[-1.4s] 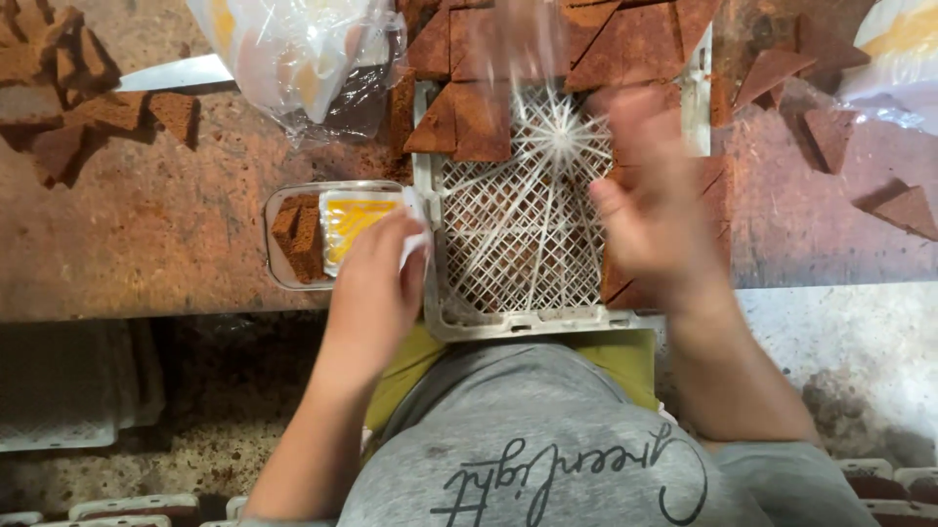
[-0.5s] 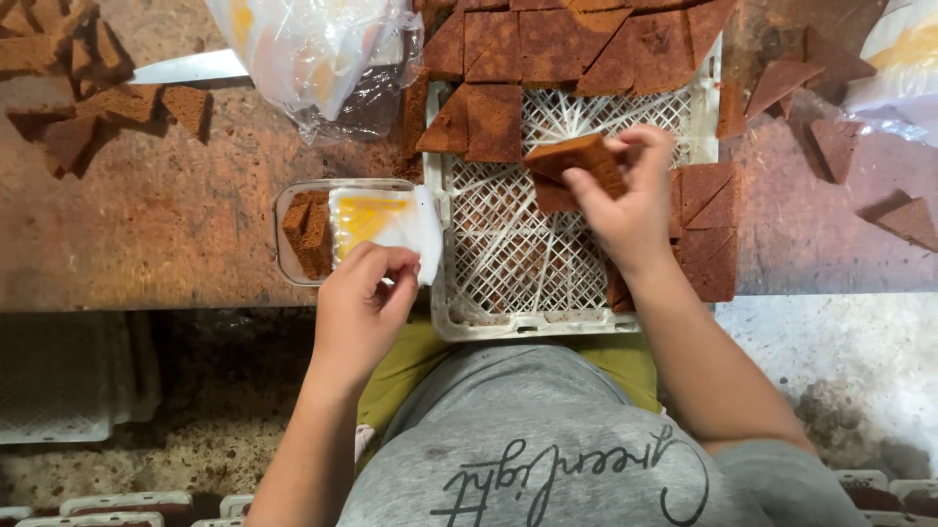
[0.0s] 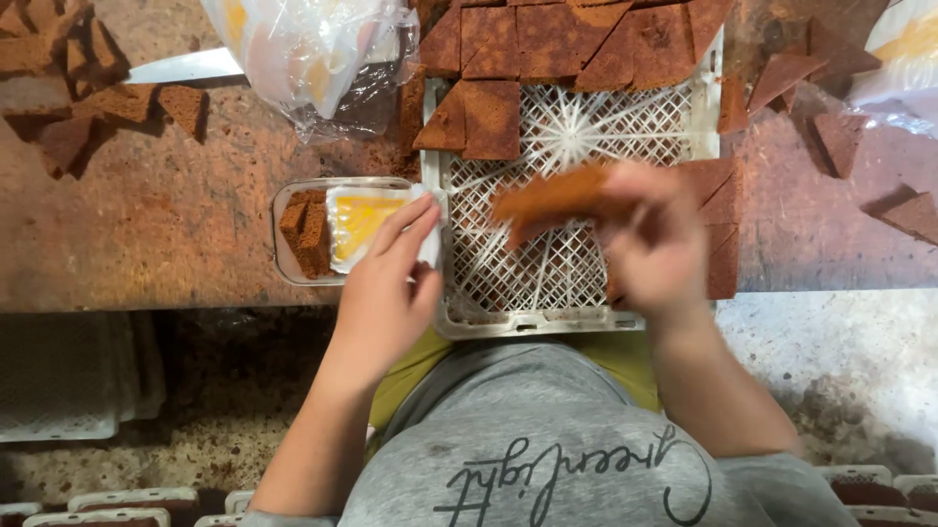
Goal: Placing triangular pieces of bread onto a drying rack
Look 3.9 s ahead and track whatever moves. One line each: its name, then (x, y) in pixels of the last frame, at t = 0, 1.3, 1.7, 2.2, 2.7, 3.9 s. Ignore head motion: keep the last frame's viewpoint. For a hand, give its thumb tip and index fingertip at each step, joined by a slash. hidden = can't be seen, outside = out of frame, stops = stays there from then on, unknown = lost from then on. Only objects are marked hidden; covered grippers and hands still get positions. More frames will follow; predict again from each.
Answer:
triangular brown bread piece: hidden (552, 214) (512, 244) hidden hidden hidden
triangular brown bread piece: (709, 177) (709, 177) (709, 177) (705, 177) (611, 176) hidden
triangular brown bread piece: (721, 206) (721, 206) (721, 206) (721, 206) (721, 206) (516, 193)
small clear plastic wrapper: hidden (376, 223) (507, 248) hidden hidden hidden
left hand: (423, 272)/(441, 210) (409, 267)/(429, 233) (496, 322)/(542, 281) (409, 264)/(409, 265) (390, 267)/(400, 231) (401, 251)/(408, 237)
right hand: (584, 219)/(596, 194) (578, 253)/(565, 217) (543, 268)/(495, 241) (705, 195)/(739, 183) (615, 208)/(648, 184) (534, 222)/(525, 190)

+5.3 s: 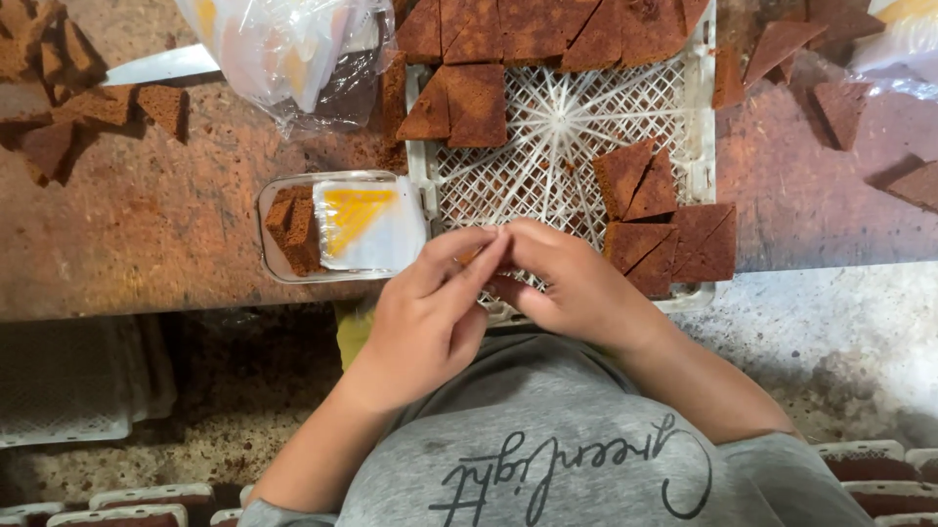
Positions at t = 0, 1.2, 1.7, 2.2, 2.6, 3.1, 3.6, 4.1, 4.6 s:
triangular brown bread piece: (621, 171) (621, 171) (621, 171) (621, 171) (543, 156) (468, 250) (470, 220) hidden hidden
triangular brown bread piece: (654, 192) (655, 189) (517, 223) hidden hidden hidden hidden hidden hidden
triangular brown bread piece: (696, 224) (696, 224) (696, 224) (696, 224) (696, 224) (696, 224) (696, 224) (696, 224) (618, 128)
small clear plastic wrapper: hidden hidden hidden hidden hidden (371, 223) (458, 217) hidden hidden
left hand: (466, 292)/(502, 237) (411, 264)/(403, 254) (412, 260)/(422, 215) (417, 253)/(401, 223) (385, 259)/(388, 248) (426, 273)/(436, 197) (503, 316)/(537, 265) (404, 261)/(391, 259) (391, 250)/(392, 225)
right hand: (494, 280)/(482, 268) (628, 204)/(664, 183) (566, 255)/(540, 219) (599, 185)/(593, 148) (537, 193)/(541, 157) (511, 270)/(458, 251) (509, 274)/(506, 267) (748, 229)/(761, 235) (609, 173)/(649, 125)

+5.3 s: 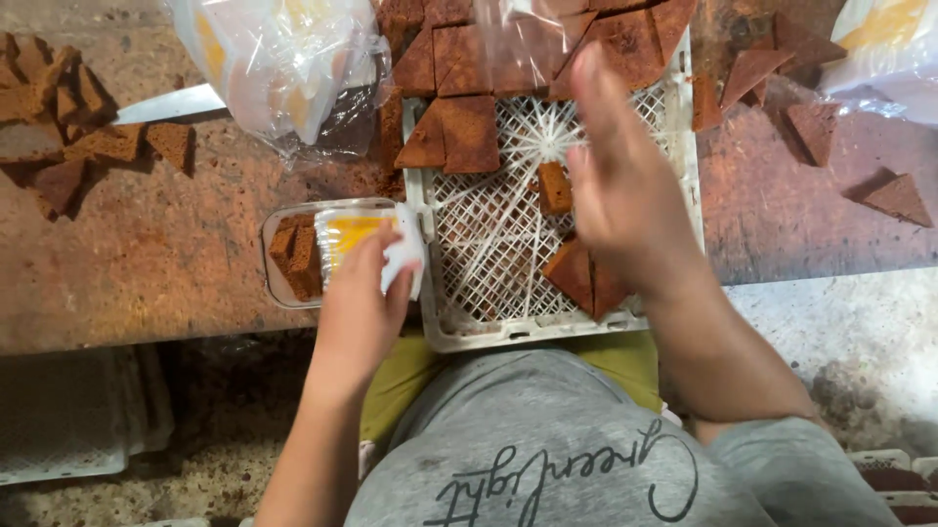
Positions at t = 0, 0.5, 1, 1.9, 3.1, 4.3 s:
triangular brown bread piece: (553, 187) (511, 193) (442, 243) hidden hidden hidden
triangular brown bread piece: (608, 293) (608, 293) (608, 293) (609, 248) hidden hidden
triangular brown bread piece: (462, 120) (462, 120) (462, 120) (462, 120) (462, 120) (486, 125)
small clear plastic wrapper: hidden (366, 247) (417, 226) hidden hidden hidden
left hand: (406, 271)/(404, 243) (399, 275)/(403, 255) (458, 290)/(486, 242) (391, 270)/(389, 254) (412, 277)/(402, 274) (392, 283)/(395, 272)
right hand: (577, 155)/(561, 95) (525, 211)/(507, 160) (481, 285)/(464, 247) (606, 268)/(648, 237) (550, 292)/(550, 219) (434, 174)/(420, 161)

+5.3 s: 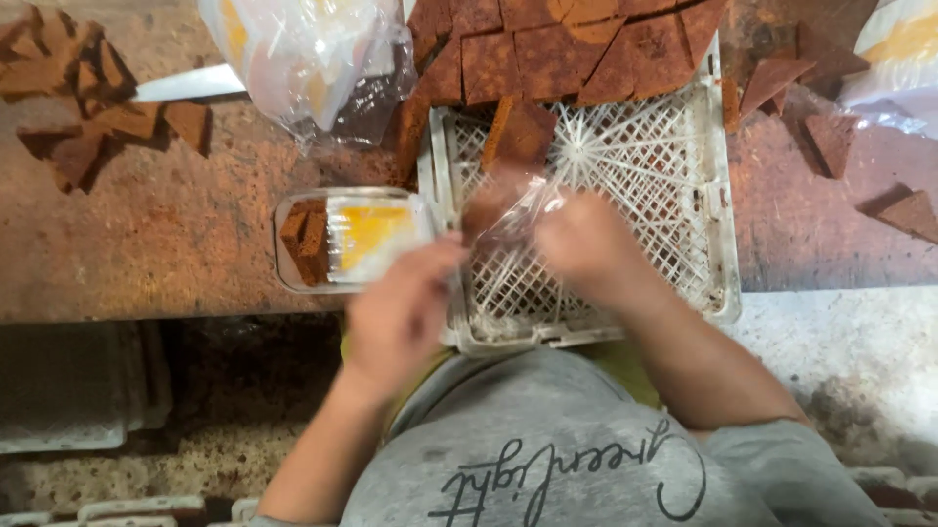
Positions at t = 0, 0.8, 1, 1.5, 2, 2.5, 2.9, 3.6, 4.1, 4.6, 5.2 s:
triangular brown bread piece: (523, 138) (567, 182) (589, 174) (455, 242) hidden hidden hidden hidden hidden hidden hidden
triangular brown bread piece: (497, 135) (497, 135) (497, 135) (497, 135) (586, 179) (461, 233) (523, 207) hidden hidden hidden hidden
triangular brown bread piece: hidden hidden hidden hidden hidden hidden hidden hidden (625, 184) (538, 237) hidden
triangular brown bread piece: hidden hidden hidden hidden hidden hidden hidden (645, 37) (634, 73) stops
triangular brown bread piece: hidden hidden hidden hidden hidden hidden hidden hidden (517, 260) (535, 243) (554, 224)
small clear plastic wrapper: hidden hidden (381, 237) (457, 231) hidden hidden hidden hidden hidden hidden hidden
small clear plastic wrapper: hidden hidden hidden hidden (381, 238) (374, 232) (520, 229) hidden hidden hidden hidden
small clear plastic wrapper: hidden hidden hidden hidden hidden hidden hidden hidden (382, 237) (541, 242) hidden
left hand: (433, 283)/(459, 251) (403, 264)/(401, 253) (407, 276)/(411, 267) (499, 303)/(534, 252) (421, 275)/(413, 274) (434, 273)/(445, 213) (452, 299)/(485, 266) (390, 272)/(400, 271) (427, 268)/(433, 237) (474, 300)/(508, 261) (401, 264)/(395, 258)
right hand: (513, 214)/(483, 191) (577, 211)/(577, 185) (587, 202)/(624, 171) (513, 297)/(501, 279) (589, 193)/(626, 127) (487, 268)/(450, 224) (563, 218)/(506, 183) (687, 81)/(690, 84) (624, 211)/(672, 187) (557, 234)/(511, 212) (550, 255)/(565, 224)

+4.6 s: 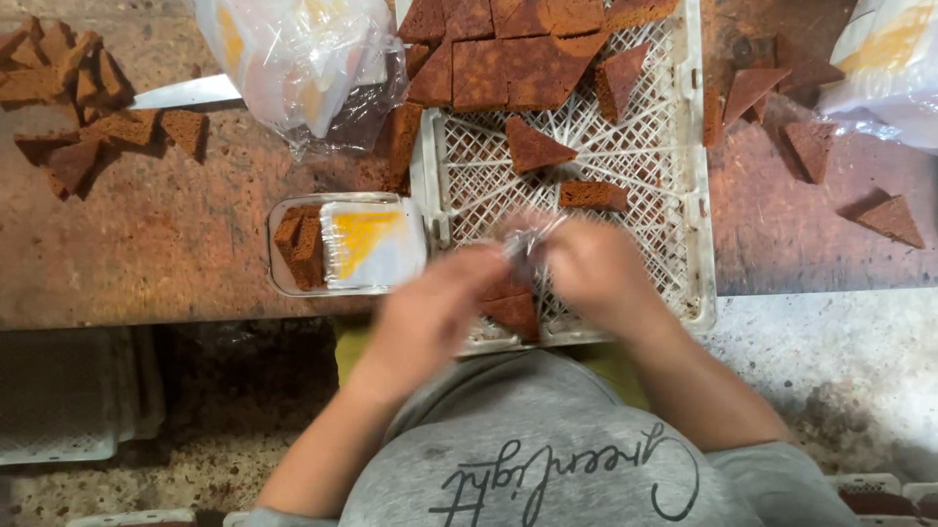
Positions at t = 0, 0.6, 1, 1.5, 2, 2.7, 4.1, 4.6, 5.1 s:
triangular brown bread piece: (523, 245) (542, 226) (450, 264) hidden hidden hidden hidden hidden hidden
triangular brown bread piece: (485, 274) (485, 274) (485, 274) (485, 274) (476, 281) (532, 228) (525, 247) (537, 239) (534, 244)
small clear plastic wrapper: hidden (368, 237) (386, 212) hidden hidden hidden hidden hidden hidden
small clear plastic wrapper: hidden hidden hidden (317, 237) (326, 228) (353, 235) (279, 278) (288, 316) (293, 319)
left hand: (463, 300)/(496, 260) (391, 266)/(386, 260) (432, 284)/(453, 222) (339, 273)/(347, 254) (374, 274)/(377, 239) (368, 252)/(366, 242) (265, 295)/(262, 276) (264, 338)/(258, 327) (263, 346)/(240, 324)
right hand: (544, 233)/(498, 213) (539, 256)/(553, 226) (470, 289)/(447, 270) (526, 234)/(517, 188) (485, 313)/(463, 230) (531, 244)/(545, 215) (529, 259)/(526, 228) (539, 252)/(538, 221) (535, 257)/(531, 227)

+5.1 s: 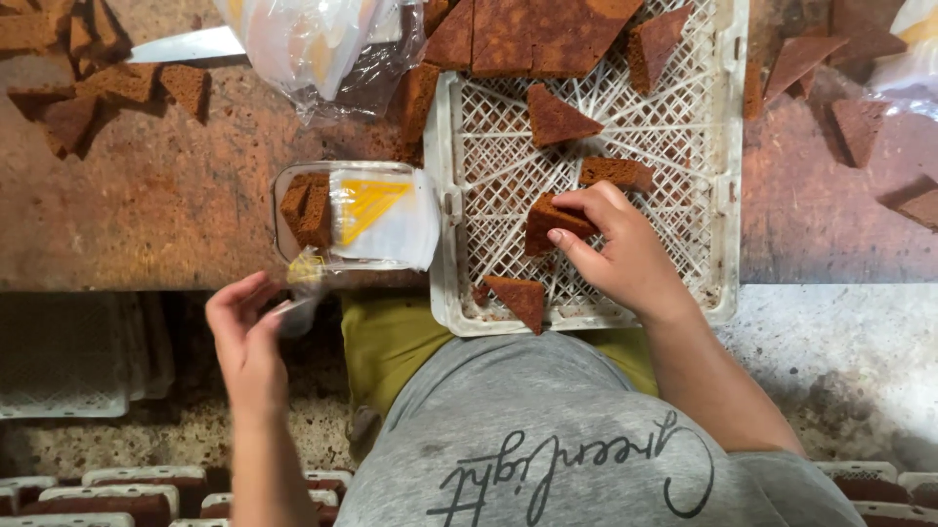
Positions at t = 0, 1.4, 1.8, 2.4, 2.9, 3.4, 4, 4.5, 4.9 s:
triangular brown bread piece: (555, 221) (548, 221) (549, 220) (475, 260) hidden hidden hidden hidden hidden
triangular brown bread piece: (520, 299) (520, 299) (520, 299) (520, 299) (520, 299) (503, 261) hidden hidden hidden
triangular brown bread piece: (617, 174) (617, 174) (617, 174) (617, 174) (617, 174) (617, 174) (617, 174) (635, 222) (568, 260)
small clear plastic wrapper: (300, 288) (300, 266) (379, 299) (412, 183) hidden hidden hidden hidden hidden
small clear plastic wrapper: hidden hidden hidden hidden hidden hidden (375, 206) (507, 237) (509, 206)
left hand: (270, 315)/(247, 291) (330, 287)/(325, 254) (372, 297)/(380, 289) (462, 268)/(483, 204) (421, 256)/(423, 242) (433, 258)/(451, 198) (412, 234)/(412, 230) (530, 281)/(541, 263) (522, 267)/(552, 200)
right hand: (554, 234)/(552, 202) (550, 230)/(547, 199) (551, 228)/(549, 196) (514, 282)/(473, 237) (536, 247)/(543, 197) (503, 289)/(498, 240) (624, 177)/(638, 128) (663, 216)/(672, 176) (571, 278)/(566, 249)

